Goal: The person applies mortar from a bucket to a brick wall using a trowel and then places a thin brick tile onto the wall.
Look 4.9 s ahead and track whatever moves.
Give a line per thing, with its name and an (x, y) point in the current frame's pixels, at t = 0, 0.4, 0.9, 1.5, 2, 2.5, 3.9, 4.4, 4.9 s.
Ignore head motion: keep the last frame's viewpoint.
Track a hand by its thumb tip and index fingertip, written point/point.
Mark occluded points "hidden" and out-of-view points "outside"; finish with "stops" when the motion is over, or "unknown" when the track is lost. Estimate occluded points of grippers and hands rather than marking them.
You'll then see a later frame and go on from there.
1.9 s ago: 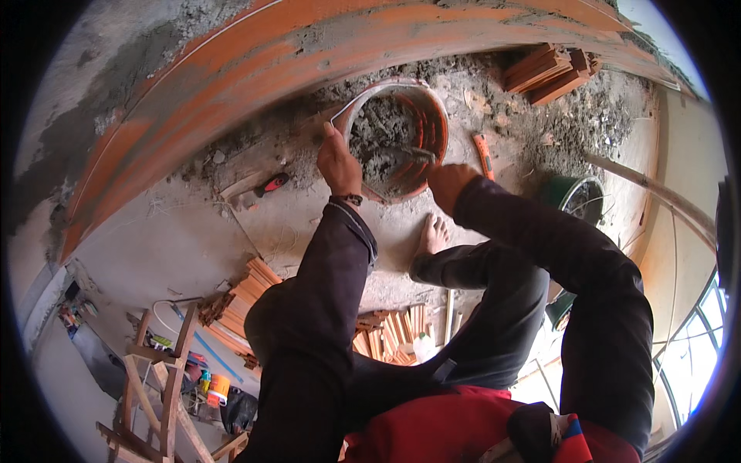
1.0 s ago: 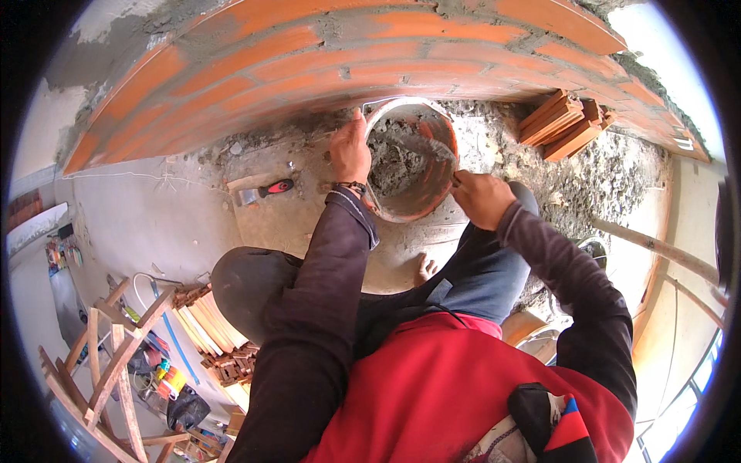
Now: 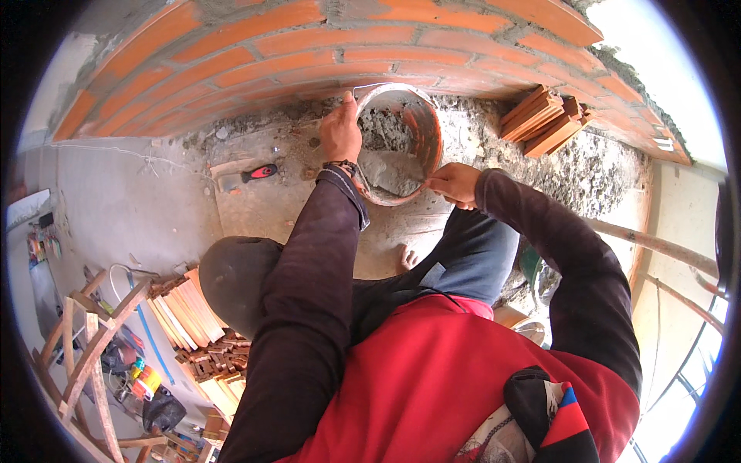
steel trowel with wooden handle: (403, 176) (413, 154) (406, 164) (412, 165) (520, 132) (605, 41) (606, 35) (611, 36) (606, 41)
orange mortar bucket with wire handle: (394, 145) (394, 146) (392, 146) (376, 143) (360, 147) (370, 145) stops
left hand: (349, 94)/(355, 106) (350, 96)/(354, 106) (344, 96)/(350, 107) (308, 111)/(320, 120) (293, 127)/(297, 139) (332, 78)/(327, 76) unknown
right hand: (429, 184)/(433, 192) (434, 179)/(438, 179) (427, 171)/(438, 172) (445, 176)/(465, 186) (575, 167)/(569, 164) (657, 84)/(655, 92) (626, 81)/(636, 85) (631, 80)/(641, 89) (617, 78)/(626, 85)

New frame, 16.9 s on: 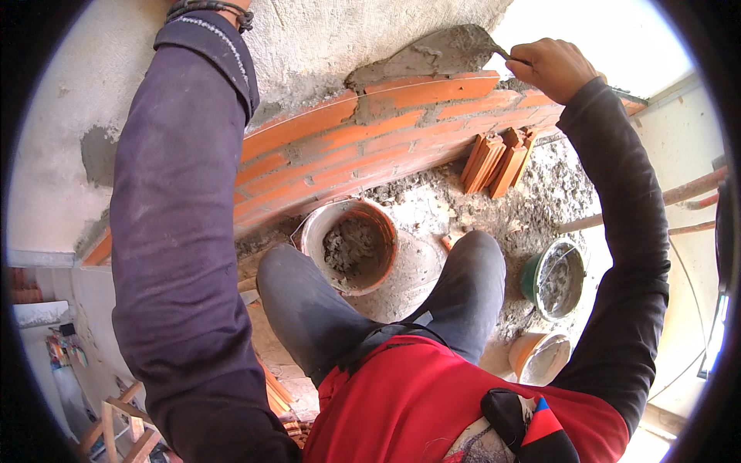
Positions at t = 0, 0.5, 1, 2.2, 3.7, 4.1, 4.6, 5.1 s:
steel trowel with wooden handle: (461, 49) (481, 39) (499, 52) (421, 50) (518, 180) (506, 179) (508, 181) (524, 192)
right hand: (511, 60)/(519, 65) (531, 56)/(540, 60) (542, 63)/(551, 67) (473, 54)/(489, 59) (476, 149)/(487, 148) (461, 142)/(477, 143) (469, 145)/(483, 145) (494, 167)/(505, 167)

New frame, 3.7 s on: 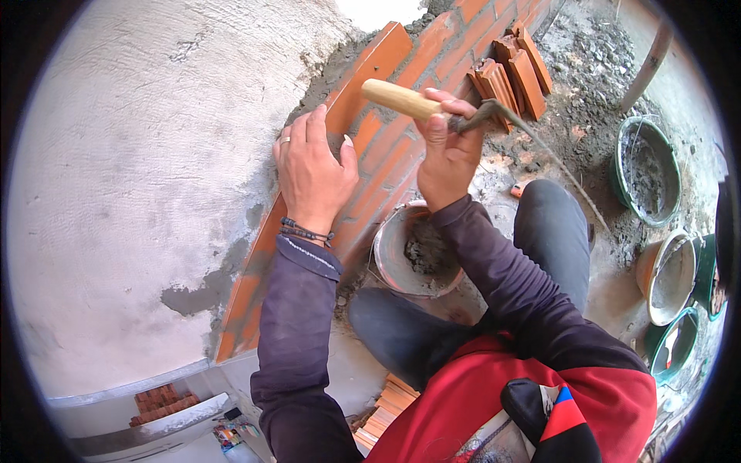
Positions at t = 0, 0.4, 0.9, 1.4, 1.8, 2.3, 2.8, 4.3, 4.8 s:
steel trowel with wooden handle: (498, 110) (482, 120) (494, 116) (527, 111) (540, 115) (493, 118) (493, 118) (517, 89) (392, 139)
left hand: (345, 143)/(324, 107) (343, 140)/(328, 109) (336, 115)/(327, 103) (365, 59)/(354, 60) (354, 11)/(334, 25) (343, 134)/(322, 109) (339, 125)/(318, 111) (404, 168)/(373, 145) (500, 276)/(490, 259)
right hand: (427, 115)/(440, 104) (406, 123)/(421, 110) (422, 116)/(435, 103) (470, 112)/(483, 102) (484, 112)/(492, 104) (431, 122)/(445, 110) (422, 115)/(436, 102) (464, 115)/(458, 112) (413, 172)/(414, 196)

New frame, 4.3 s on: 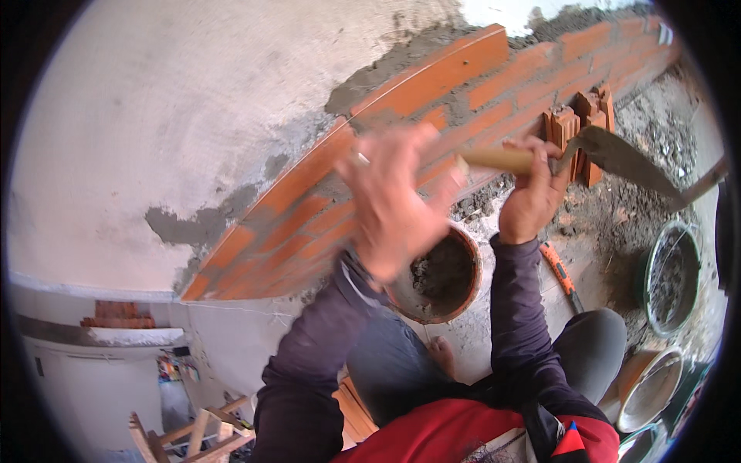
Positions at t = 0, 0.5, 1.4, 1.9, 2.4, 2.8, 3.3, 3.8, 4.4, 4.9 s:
steel trowel with wooden handle: (596, 145) (448, 146) (429, 161) (462, 135) (524, 94) (544, 111) (468, 148) (486, 187) (548, 213) (544, 196)
left hand: (456, 178)/(434, 140) (509, 331)/(506, 311) (497, 388)/(505, 353) (493, 388)/(501, 356) (495, 369)/(501, 339) (501, 358)/(507, 328) (504, 371)/(511, 339) (494, 393)/(483, 383) (381, 271)/(377, 267) (425, 276)/(421, 286)
right hand: (535, 149)/(529, 144) (458, 188)/(447, 214) (452, 202)/(463, 207) (490, 164)/(501, 167) (553, 120)/(561, 124) (556, 144)/(556, 152) (479, 180)/(472, 203) (507, 231)/(504, 246) (580, 257)/(587, 250) (561, 243)/(564, 242)

